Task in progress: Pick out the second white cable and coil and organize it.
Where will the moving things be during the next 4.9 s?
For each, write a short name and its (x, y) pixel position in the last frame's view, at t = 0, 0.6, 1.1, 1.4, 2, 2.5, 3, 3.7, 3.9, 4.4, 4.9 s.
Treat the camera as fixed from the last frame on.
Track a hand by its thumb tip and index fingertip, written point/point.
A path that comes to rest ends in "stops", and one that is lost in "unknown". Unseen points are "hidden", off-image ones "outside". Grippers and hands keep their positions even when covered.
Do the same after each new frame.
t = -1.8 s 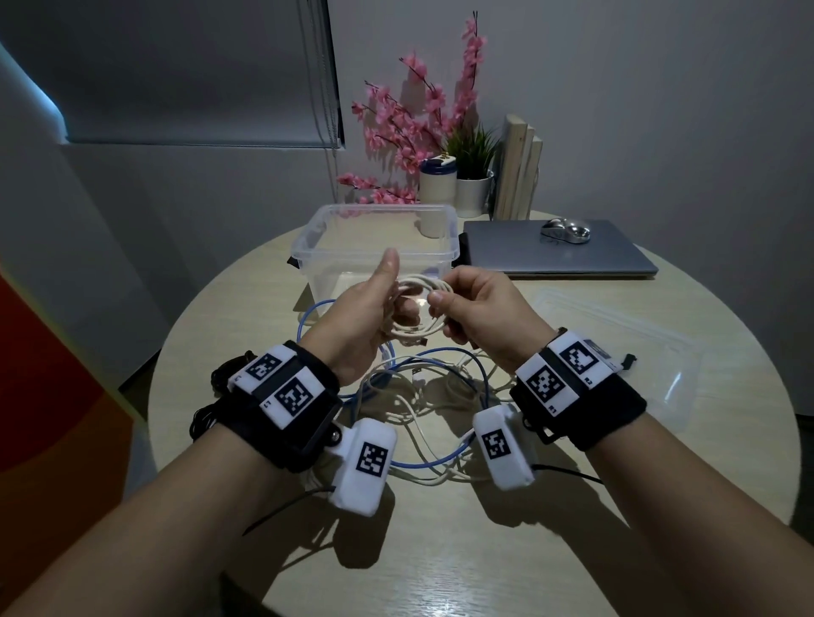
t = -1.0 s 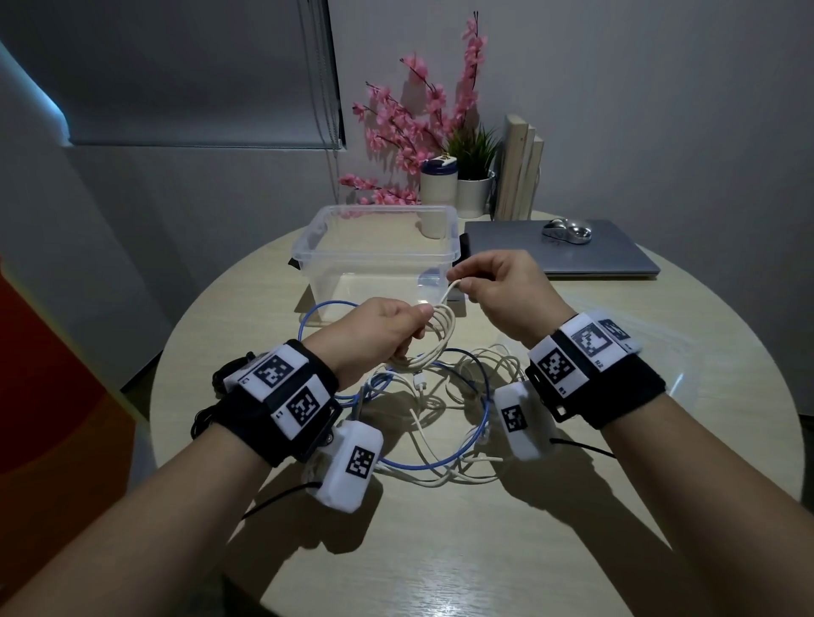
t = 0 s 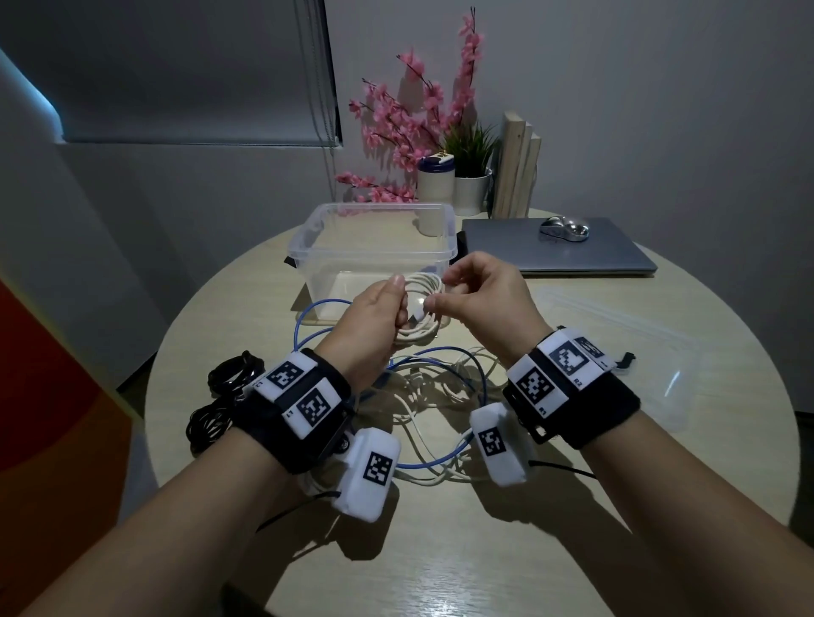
cream-white cable: (420, 307) (420, 297) (414, 301) (411, 332) (404, 336) (424, 288) (416, 291) (432, 276) (429, 270) (423, 279) (420, 279)
left hand: (398, 273)/(408, 304) (398, 261)/(410, 288) (401, 260)/(409, 291) (429, 274)/(421, 307) (424, 297)/(407, 312) (412, 304)/(403, 299) (419, 297)/(422, 302) (386, 294)/(385, 304) (385, 287)/(384, 291) (408, 302)/(403, 301) (407, 306)/(393, 301)
right hand: (422, 302)/(444, 282) (432, 266)/(419, 288) (424, 281)/(414, 288) (415, 303)/(409, 302) (414, 319)/(404, 317) (440, 276)/(432, 279) (423, 287)/(415, 278) (458, 266)/(444, 266) (453, 265)/(442, 267) (441, 279)/(430, 272) (437, 284)/(431, 270)

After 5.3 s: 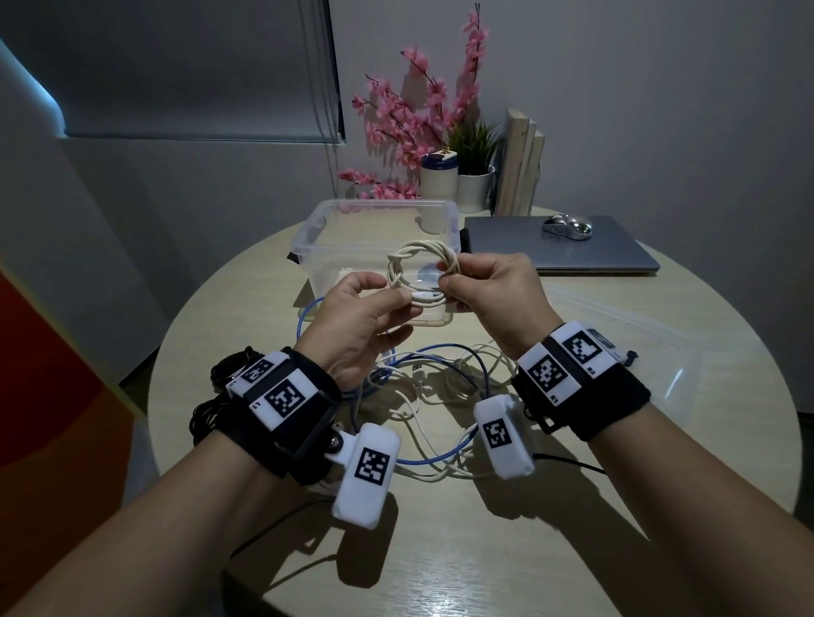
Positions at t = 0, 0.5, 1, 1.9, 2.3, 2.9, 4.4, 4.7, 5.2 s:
cream-white cable: (422, 272) (418, 269) (416, 262) (413, 263) (406, 271) (425, 260) (427, 308) (411, 317) (315, 386)
left hand: (410, 294)/(387, 281) (399, 284)/(384, 272) (402, 277)/(406, 268) (417, 271)/(386, 271) (415, 296)/(414, 288) (406, 257)/(432, 294) (417, 270)/(411, 292) (396, 282)/(409, 292) (322, 356)/(323, 340)
right hand: (440, 280)/(433, 267) (433, 285)/(424, 273) (430, 286)/(423, 279) (422, 291)/(432, 275) (411, 302)/(419, 289) (439, 271)/(439, 265) (441, 286)/(430, 304) (428, 291)/(422, 287) (367, 324)/(358, 333)

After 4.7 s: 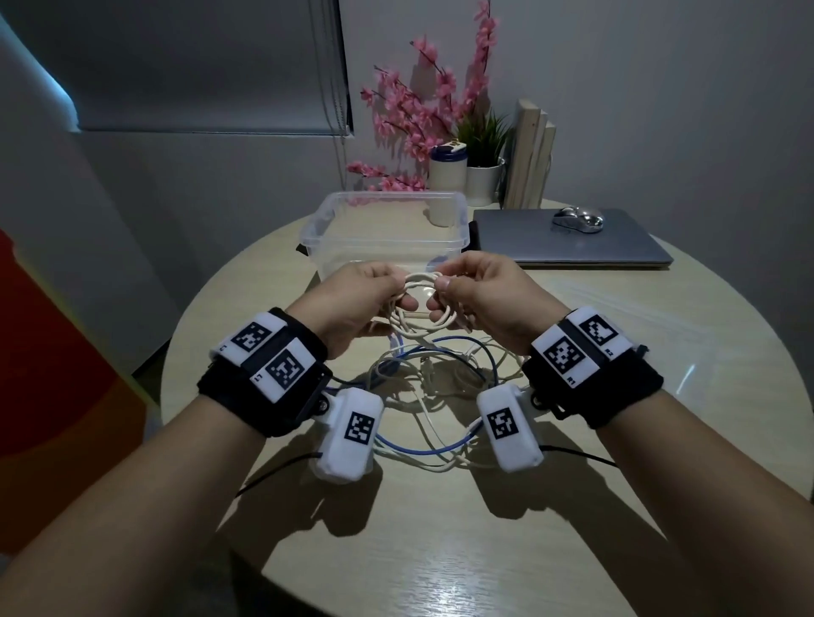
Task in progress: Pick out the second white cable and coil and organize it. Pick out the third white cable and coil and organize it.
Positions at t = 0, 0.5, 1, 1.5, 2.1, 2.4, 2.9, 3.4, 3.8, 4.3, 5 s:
cream-white cable: (421, 305) (326, 372) (237, 493) (282, 482) (282, 482) (282, 482) (282, 482) (282, 482) (282, 482) hidden hidden
white USB cable: hidden (416, 385) (394, 391) (372, 397) (394, 356) (410, 286) (386, 170) (399, 249) (449, 308) (418, 250) (473, 275)
blue network cable: (417, 363) (417, 363) (417, 363) (417, 363) (387, 357) (396, 347) (400, 347) (397, 347) (405, 367) (387, 332) (386, 347)
left hand: (405, 273)/(418, 283) (331, 346)/(332, 330) (274, 433)/(281, 431) (291, 400)/(281, 406) (383, 344)/(384, 320) (391, 364)/(383, 363) (339, 253)/(349, 244) (362, 299)/(375, 296) (406, 349)/(405, 345) (394, 241)/(392, 245) (434, 333)/(440, 341)
right hand: (437, 282)/(431, 278) (376, 315)/(367, 323) (344, 431)/(329, 421) (385, 379)/(381, 378) (398, 315)/(404, 317) (431, 209)/(431, 224) (461, 236)/(467, 210) (486, 199)/(473, 214) (471, 221)/(455, 230) (425, 259)/(440, 308) (476, 205)/(457, 220)

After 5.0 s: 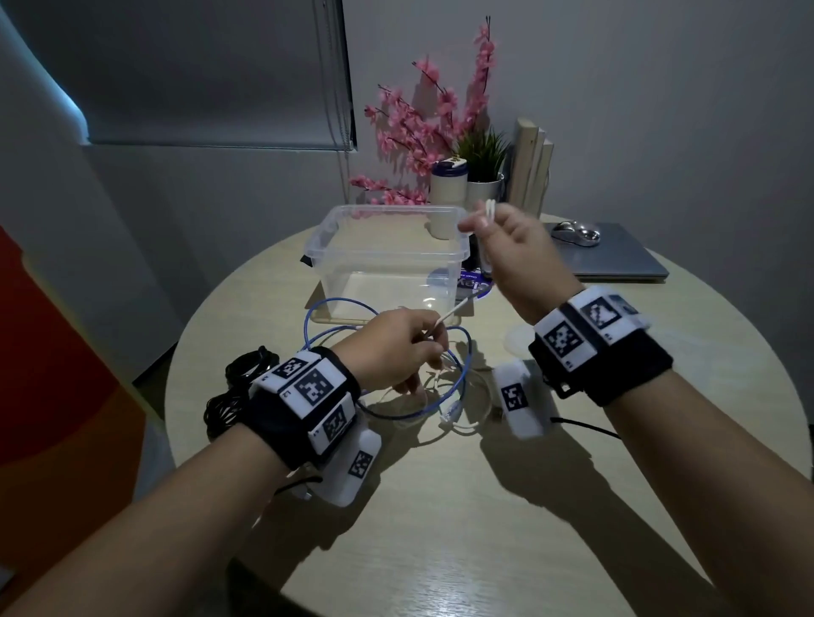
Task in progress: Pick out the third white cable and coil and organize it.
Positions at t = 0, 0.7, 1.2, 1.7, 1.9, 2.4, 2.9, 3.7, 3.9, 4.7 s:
white USB cable: (473, 286) (457, 245) (480, 276) (440, 272) (455, 277) (483, 219) (466, 234) (509, 267) (495, 261) (464, 293)
blue network cable: (388, 356) (416, 364) (379, 341) (413, 337) (395, 350) (381, 336) (428, 349) (382, 336) (403, 351) (433, 375)
left hand: (435, 343)/(441, 350) (431, 319)/(434, 326) (452, 359)/(451, 358) (430, 262)/(431, 264) (437, 284)/(438, 270) (459, 360)/(453, 357) (442, 251)/(441, 250) (468, 361)/(464, 369) (463, 308)/(467, 317) (449, 294)/(449, 296)
right hand: (476, 219)/(458, 233) (497, 198)/(505, 240) (506, 190)/(486, 217) (441, 272)/(464, 305) (455, 250)/(478, 288) (528, 173)/(528, 220) (494, 212)/(505, 253) (517, 192)/(501, 216) (482, 240)/(477, 267) (472, 229)/(487, 274)

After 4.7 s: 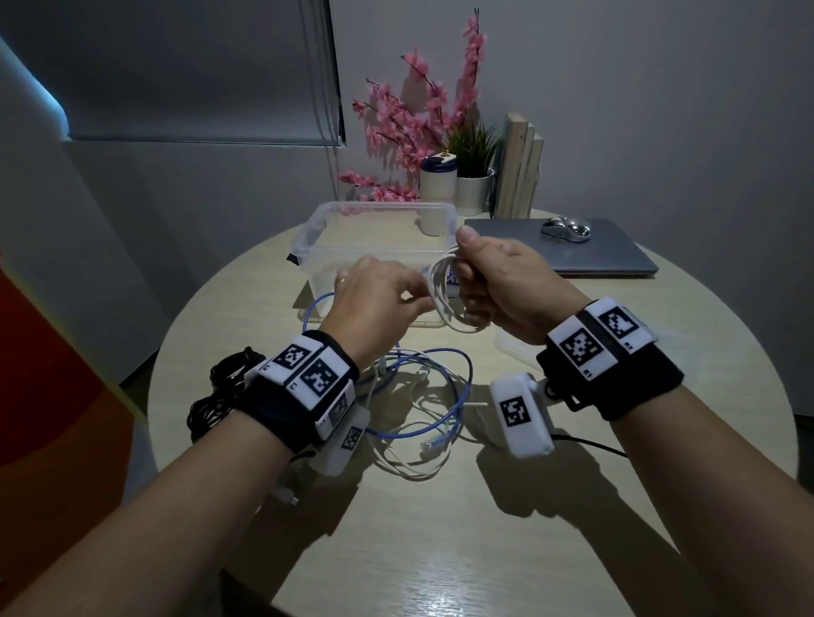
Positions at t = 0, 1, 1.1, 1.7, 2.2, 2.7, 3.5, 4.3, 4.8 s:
white USB cable: (452, 291) (445, 288) (439, 286) (441, 290) (445, 281) (440, 287) (443, 280) (427, 278) (459, 271)
left hand: (437, 293)/(437, 294) (431, 252)/(426, 287) (422, 248)/(414, 279) (418, 246)/(418, 277) (414, 268)/(418, 279) (400, 258)/(407, 261) (444, 263)/(435, 305) (432, 282)/(435, 290) (456, 339)/(447, 329)
right hand: (458, 226)/(474, 272) (454, 237)/(442, 276) (445, 256)/(425, 261) (445, 247)/(449, 277) (451, 239)/(451, 263) (438, 252)/(432, 271) (451, 243)/(441, 258) (432, 267)/(416, 260) (472, 236)/(460, 236)

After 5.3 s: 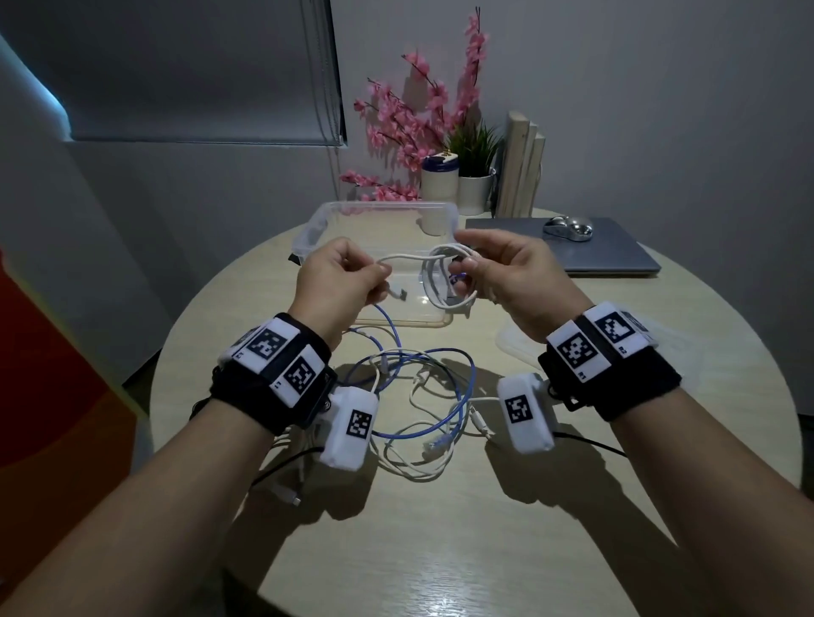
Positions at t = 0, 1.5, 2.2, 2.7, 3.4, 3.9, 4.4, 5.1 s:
white USB cable: (445, 275) (446, 276) (441, 282) (451, 283) (441, 287) (453, 276) (445, 279) (424, 269)
left hand: (386, 268)/(372, 269) (453, 276)/(457, 301) (447, 298)/(449, 318) (449, 292)/(469, 318) (424, 328)/(413, 336) (422, 292)/(422, 294) (422, 289)/(420, 298) (405, 281)/(398, 284)
right hand: (464, 264)/(453, 244) (462, 251)/(449, 244) (444, 244)/(442, 256) (457, 244)/(451, 259) (449, 246)/(436, 259) (464, 239)/(445, 244) (452, 240)/(439, 251) (434, 290)/(431, 279)

